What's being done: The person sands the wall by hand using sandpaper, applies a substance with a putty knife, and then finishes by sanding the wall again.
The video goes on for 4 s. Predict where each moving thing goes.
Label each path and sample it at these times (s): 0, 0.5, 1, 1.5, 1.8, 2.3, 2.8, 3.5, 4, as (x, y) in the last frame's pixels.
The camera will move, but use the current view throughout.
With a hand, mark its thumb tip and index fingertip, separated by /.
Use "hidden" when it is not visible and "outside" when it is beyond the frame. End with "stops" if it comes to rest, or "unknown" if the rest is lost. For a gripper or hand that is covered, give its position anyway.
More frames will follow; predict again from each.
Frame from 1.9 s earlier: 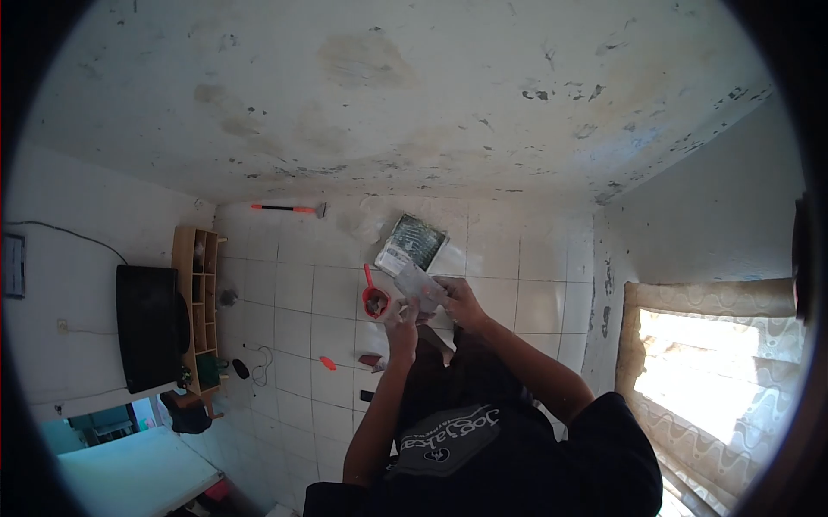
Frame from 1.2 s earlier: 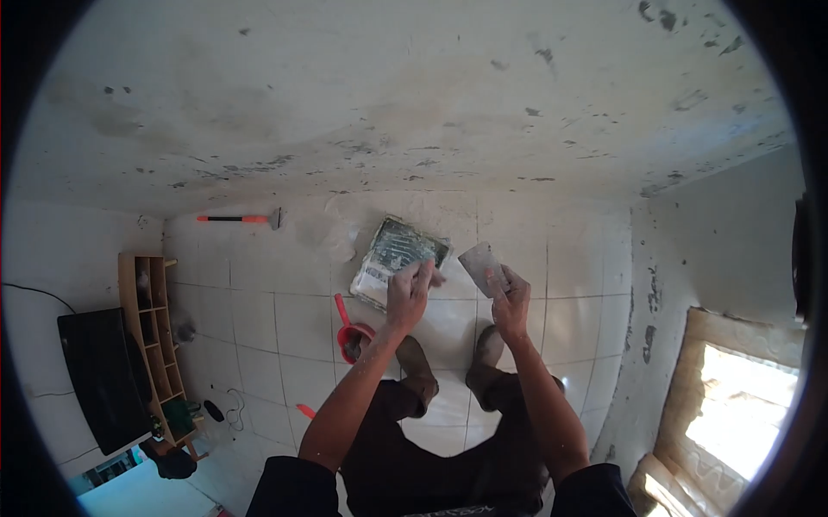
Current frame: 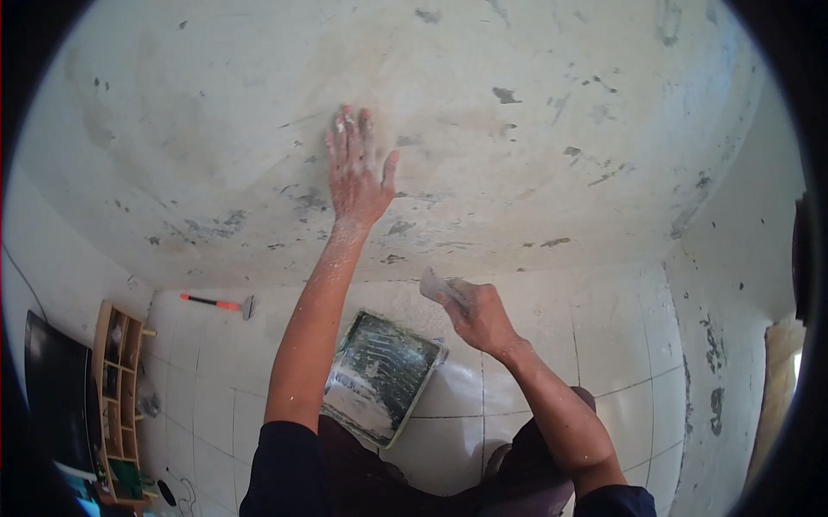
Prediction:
grey sheet of sandpaper: (440, 290) (450, 287) (449, 274) (418, 282) (409, 285) (406, 284) stops
left hand: (394, 152)/(364, 111) (425, 173)/(410, 127) (411, 260)/(411, 251) (399, 271)/(408, 276) (381, 267)/(393, 274) (390, 270)/(393, 275) (374, 263)/(386, 276) (382, 271)/(382, 284) (378, 275)/(378, 278)
right hand: (443, 298)/(445, 289) (454, 294)/(451, 287) (453, 285)/(455, 282) (428, 291)/(435, 289) (417, 294)/(424, 289) (417, 295)/(422, 288) stops

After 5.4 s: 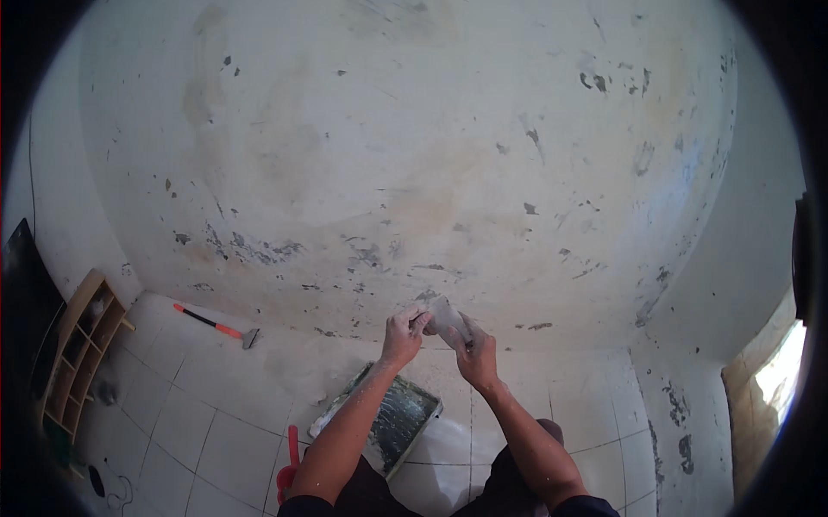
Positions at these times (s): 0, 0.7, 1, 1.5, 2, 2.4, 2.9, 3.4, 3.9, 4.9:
grey sheet of sandpaper: (448, 323) (420, 313) (395, 284) (497, 119) (508, 62) (509, 61) (509, 61) (508, 68) stops
left hand: (429, 311)/(427, 316) (414, 299)/(418, 302) (397, 296)/(392, 283) (407, 310)/(407, 293) (361, 89)/(342, 54) (372, 103)/(352, 69) (372, 77)/(344, 45) (394, 113)/(343, 74) (411, 23)/outside (378, 68)/(354, 41)
right hand: (451, 330)/(457, 317) (415, 326)/(417, 301) (405, 293)/(399, 269) (493, 135)/(500, 111) (499, 76)/(501, 54) (500, 77)/(503, 54) (501, 77)/(503, 54) (495, 85)/(501, 59) (497, 86)/(503, 60) (490, 90)/(500, 62)

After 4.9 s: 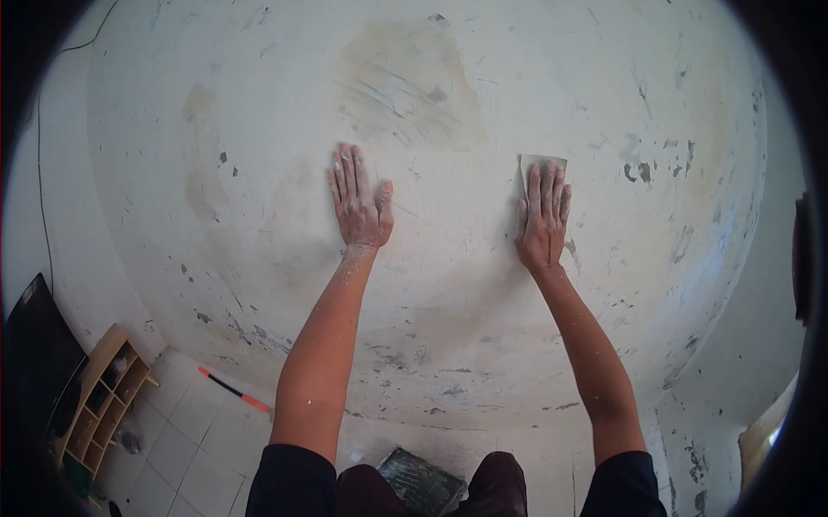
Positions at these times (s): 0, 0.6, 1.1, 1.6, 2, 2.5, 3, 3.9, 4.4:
grey sheet of sandpaper: (542, 177) (496, 54) (496, 61) (420, 257) (400, 169) (454, 212) (524, 135) (436, 212) (356, 184)
right hand: (524, 200)/(536, 166) (507, 83)/(467, 45) (514, 93)/(461, 57) (449, 281)/(405, 266) (422, 200)/(383, 176) (481, 239)/(448, 210) (529, 187)/(520, 133) (464, 243)/(431, 215) (390, 210)/(349, 191)

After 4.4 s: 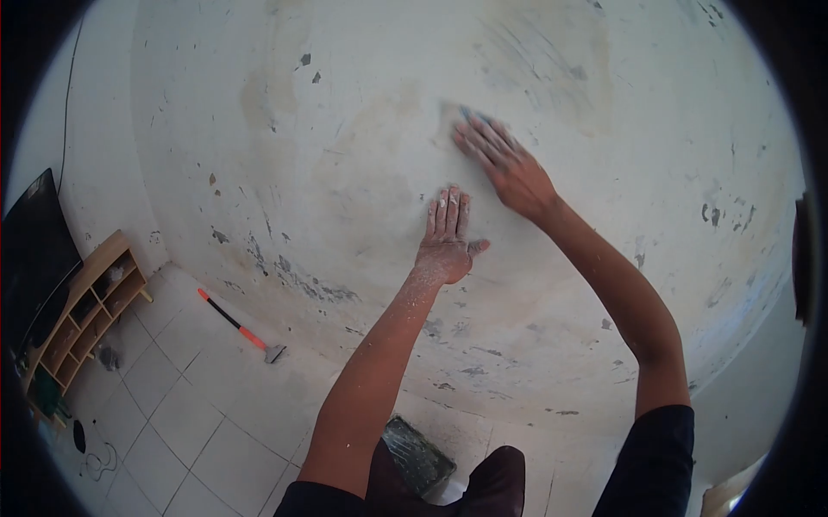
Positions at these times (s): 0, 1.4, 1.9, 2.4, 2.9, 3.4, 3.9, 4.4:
grey sheet of sandpaper: (468, 128) (443, 54) (443, 22) (440, 25) (464, 35) (454, 46) (623, 183) (631, 186)
right hand: (495, 167)/(460, 133) (473, 96)/(440, 58) (471, 73)/(441, 38) (470, 72)/(439, 37) (488, 79)/(460, 38) (480, 88)/(451, 50) (618, 228)/(620, 188) (622, 228)/(629, 188)

